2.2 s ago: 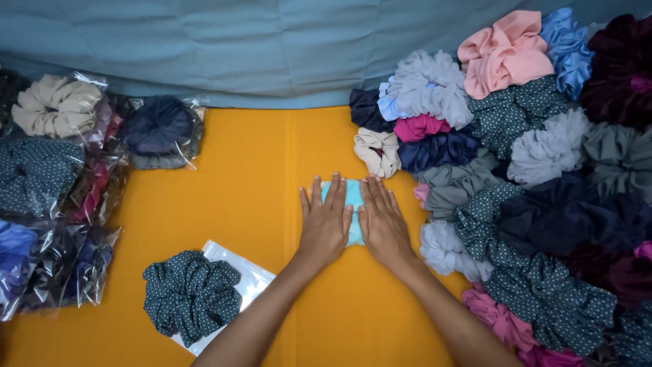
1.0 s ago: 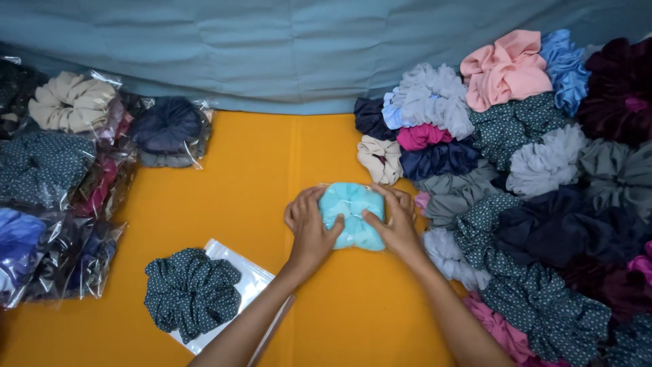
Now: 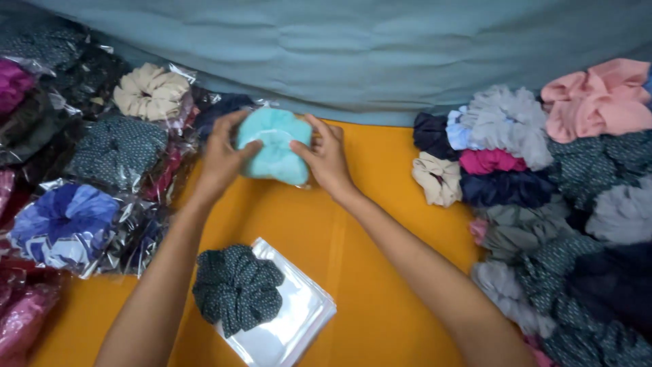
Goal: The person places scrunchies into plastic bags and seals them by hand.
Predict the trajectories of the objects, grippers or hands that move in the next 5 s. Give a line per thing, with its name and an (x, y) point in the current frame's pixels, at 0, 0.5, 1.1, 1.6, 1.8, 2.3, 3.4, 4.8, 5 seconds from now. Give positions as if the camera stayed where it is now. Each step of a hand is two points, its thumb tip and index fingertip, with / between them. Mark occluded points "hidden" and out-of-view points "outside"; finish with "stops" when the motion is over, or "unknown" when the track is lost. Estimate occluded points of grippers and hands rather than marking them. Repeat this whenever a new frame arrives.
turquoise scrunchie in a clear bag: (274, 146) (227, 115) stops
empty clear plastic bag: hidden hidden hidden hidden hidden hidden (287, 310) (364, 193) (368, 193)
left hand: (261, 145)/(246, 115) (212, 111)/(200, 84) (230, 112)/(218, 90) (265, 201)/(268, 179) (274, 261)/(277, 233) (270, 263)/(276, 236) (275, 260)/(259, 224) (279, 262)/(274, 244) (283, 260)/(271, 243)
right hand: (290, 146)/(309, 115) (237, 113)/(256, 92) (236, 111)/(257, 91) (276, 258)/(275, 238) (285, 261)/(277, 246) (290, 256)/(280, 251) (285, 252)/(286, 250) (400, 179)/(405, 161) (448, 169)/(443, 151)

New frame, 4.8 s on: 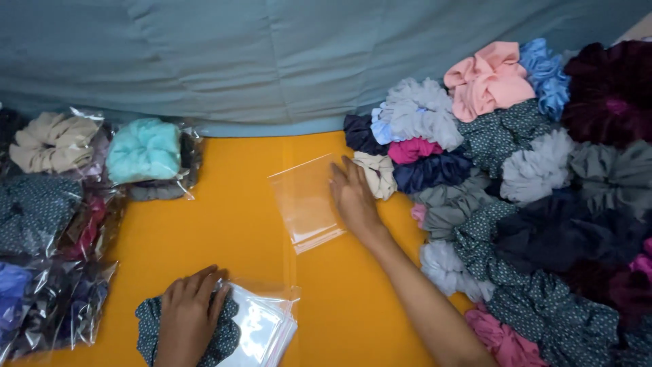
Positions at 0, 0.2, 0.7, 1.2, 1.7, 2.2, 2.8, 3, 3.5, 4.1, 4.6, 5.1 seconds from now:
pale grey-blue ruffled scrunchie: (421, 111) (421, 111) (421, 111) (426, 112) (398, 141) (334, 212) (328, 227) (329, 227) (332, 223) (331, 225) (333, 224) (341, 224)
left hand: (227, 292)/(219, 275) (233, 288)/(218, 274) (365, 200)/(365, 188) (400, 124)/(413, 146) (389, 118)/(392, 117) (322, 223)/(291, 189) (320, 246)/(320, 217) (325, 248)/(319, 232) (322, 244)/(323, 230) (315, 235)/(318, 234) (299, 233)/(302, 211) (311, 234)/(310, 221)
right hand: (332, 184)/(333, 166) (365, 168)/(357, 152) (427, 145)/(455, 117) (453, 134)/(461, 127) (470, 163)/(444, 131) (346, 206)/(355, 170) (332, 234)/(321, 213) (331, 244)/(323, 210) (356, 221)/(332, 216) (341, 223)/(329, 209) (347, 217)/(338, 195) (352, 210)/(342, 202)

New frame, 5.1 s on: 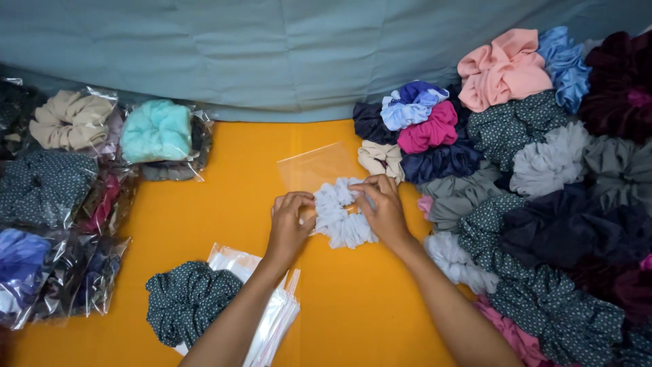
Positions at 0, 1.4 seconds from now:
pale grey-blue ruffled scrunchie: (345, 212) (327, 240)
left hand: (316, 221)/(315, 207) (321, 221)/(330, 204)
right hand: (358, 197)/(349, 189) (321, 245)/(308, 244)

